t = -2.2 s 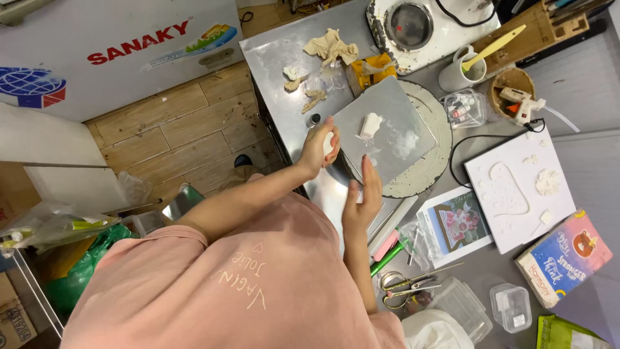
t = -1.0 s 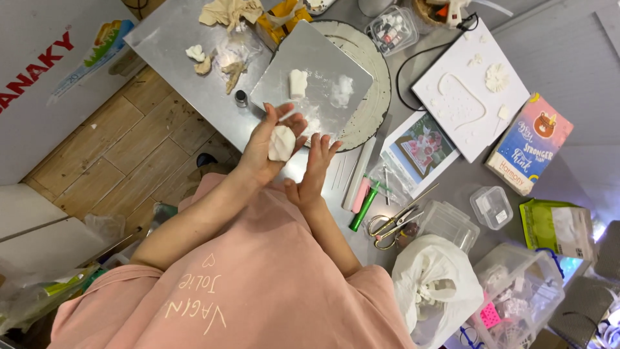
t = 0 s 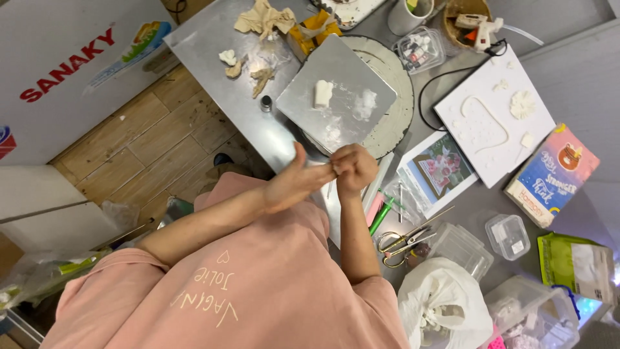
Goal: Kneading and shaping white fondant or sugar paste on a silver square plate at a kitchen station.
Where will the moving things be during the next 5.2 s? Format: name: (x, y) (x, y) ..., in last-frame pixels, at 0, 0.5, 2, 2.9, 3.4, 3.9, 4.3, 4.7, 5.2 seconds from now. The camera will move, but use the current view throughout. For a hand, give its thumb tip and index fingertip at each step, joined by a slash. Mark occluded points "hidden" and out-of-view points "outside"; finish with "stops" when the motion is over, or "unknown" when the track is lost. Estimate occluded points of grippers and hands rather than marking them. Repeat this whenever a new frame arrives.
white fondant lump: (315, 148) (321, 148) (304, 144) (342, 177) (324, 155) (296, 150) (316, 159) (338, 169) (288, 160)
left hand: (297, 147)/(343, 168) (321, 138)/(335, 127) (296, 129)/(320, 122) (293, 166)/(346, 167) (307, 138)/(336, 141) (291, 120)/(299, 148) (307, 165)/(346, 176) (310, 151)/(337, 154) (282, 123)/(288, 153)
right hand: (341, 166)/(339, 161) (347, 187)/(344, 136) (293, 198)/(318, 148) (326, 187)/(335, 156) (322, 189)/(335, 144) (324, 186)/(332, 174) (336, 155)/(342, 149) (345, 165)/(342, 157) (316, 186)/(327, 174)

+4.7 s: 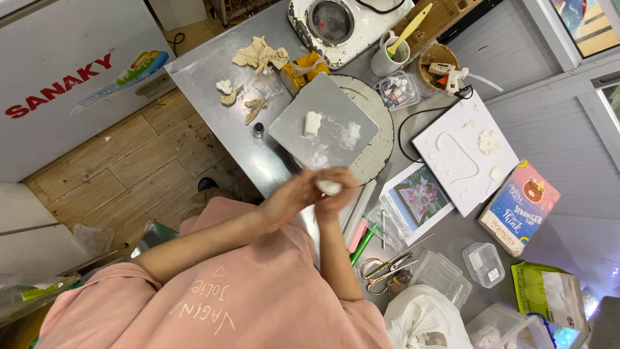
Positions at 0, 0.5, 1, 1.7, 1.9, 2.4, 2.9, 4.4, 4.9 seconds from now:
white fondant lump: (328, 187) (281, 179) (330, 197) (363, 198) (319, 186) (294, 187) (339, 194) (334, 196) (344, 181)
left hand: (303, 170)/(327, 174) (276, 144)/(281, 173) (286, 188)/(336, 201) (318, 194)/(335, 192) (311, 176)/(325, 159) (293, 149)/(296, 180) (289, 188)/(337, 191) (297, 170)/(330, 204) (304, 179)/(319, 172)
right hand: (336, 183)/(332, 177) (307, 202)/(319, 190) (308, 193)/(325, 182) (396, 203)/(365, 196) (322, 189)/(333, 172) (333, 213)/(341, 194) (329, 183)/(335, 177) (316, 185)/(331, 172) (376, 176)/(358, 170)

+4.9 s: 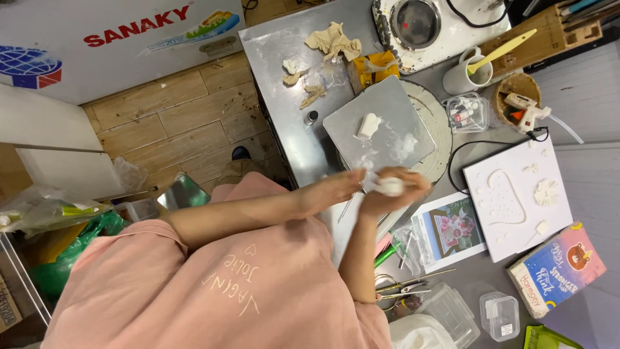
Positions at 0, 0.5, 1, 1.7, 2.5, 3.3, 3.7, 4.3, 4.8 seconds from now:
white fondant lump: (389, 187) (335, 161) (355, 145) (377, 127) (387, 125) stops
white fondant piece: (369, 125) (369, 125) (369, 125) (394, 141) (399, 185) (334, 181) (334, 183) hidden hidden
left hand: (351, 175)/(364, 171) (338, 127)/(343, 152) (346, 167)/(382, 183) (375, 141)/(384, 113) (358, 193)/(376, 171) (343, 146)/(353, 175) (339, 146)/(338, 175) (405, 152)/(408, 133) (382, 190)/(398, 179)
right hand: (425, 192)/(406, 181) (350, 205)/(361, 192) (385, 176)/(393, 171) (389, 152)/(405, 141) (443, 184)/(411, 183) (359, 216)/(375, 196) (350, 208)/(372, 189) (360, 163)/(366, 153) (347, 171)/(360, 158)

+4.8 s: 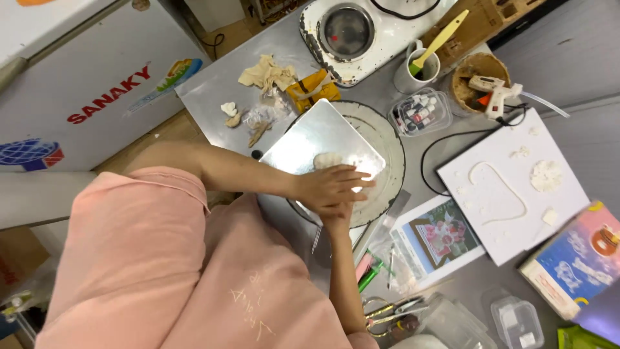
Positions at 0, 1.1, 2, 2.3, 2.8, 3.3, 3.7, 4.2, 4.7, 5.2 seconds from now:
white fondant piece: hidden hidden hidden hidden hidden hidden hidden (314, 162) (291, 173) (271, 178)
left hand: (347, 215)/(364, 198) (351, 213)/(365, 201) (336, 211)/(357, 201) (326, 211)/(345, 195) (321, 213)/(343, 201) (316, 216)/(333, 209) (333, 199)/(342, 193) (305, 148)/(307, 138) (270, 166)/(303, 160) (265, 169)/(282, 166)
right hand: (320, 193)/(331, 176) (306, 206)/(330, 187) (309, 184)/(322, 167) (306, 181)/(317, 165) (305, 183)/(316, 169) (305, 189)/(319, 171) (295, 181)/(316, 164) (303, 171)/(326, 161) (287, 189)/(300, 186) (284, 205)/(290, 201)

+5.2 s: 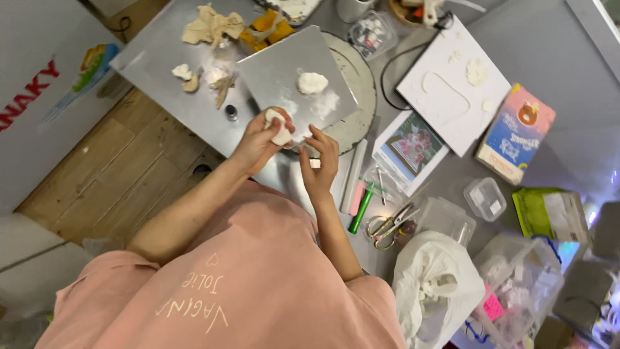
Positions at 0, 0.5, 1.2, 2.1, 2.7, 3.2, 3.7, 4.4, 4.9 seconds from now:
white fondant piece: (278, 127) (284, 128) (339, 119) (298, 140) (225, 135) (230, 55) (176, 80) (146, 68) (116, 57)
left hand: (275, 116)/(286, 113) (275, 109)/(287, 135) (292, 151)/(315, 141) (291, 150)/(299, 125) (229, 138)/(227, 130) (188, 55)/(197, 41) (153, 102)/(158, 35) (129, 140)/(133, 116) (130, 76)/(152, 18)
right hand: (298, 147)/(305, 139) (282, 147)/(291, 130) (382, 111)/(344, 109) (319, 119)/(302, 98) (233, 117)/(217, 102) (282, 24)/(249, 40) (215, 47)/(195, 62) (100, 62)/(74, 77) outside/(78, 28)

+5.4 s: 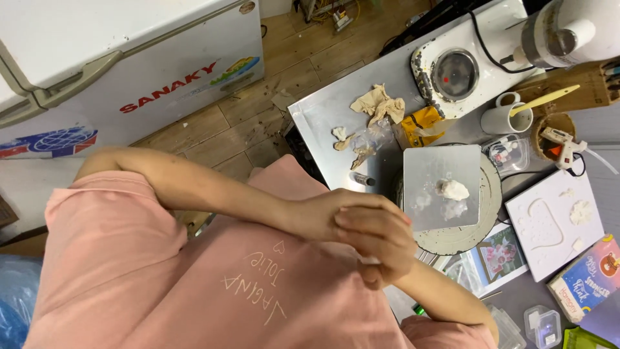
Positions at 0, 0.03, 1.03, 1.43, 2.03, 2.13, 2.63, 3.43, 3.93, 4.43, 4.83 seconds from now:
white fondant piece: (368, 260) (368, 263) (440, 165) (444, 146) (441, 202) (482, 186) (461, 180) (366, 130) (328, 147) (310, 117) (239, 105)
left hand: (372, 251)/(404, 219) (373, 256)/(402, 227) (449, 166)/(484, 90) (430, 182)/(451, 84) (441, 190)/(453, 159) (437, 167)/(457, 132) (398, 154)/(404, 149) (371, 116)/(388, 106) (301, 93)/(341, 68) (236, 98)/(273, 69) (238, 99)/(255, 70)
right hand: (376, 267)/(348, 229) (367, 270)/(344, 234) (551, 162)/(468, 158) (537, 143)/(460, 145) (404, 201)/(448, 178) (466, 192)/(491, 169) (499, 185)/(454, 179) (411, 157)/(432, 132) (299, 146)/(316, 115) (328, 106)/(311, 113) (268, 151)/(261, 75)

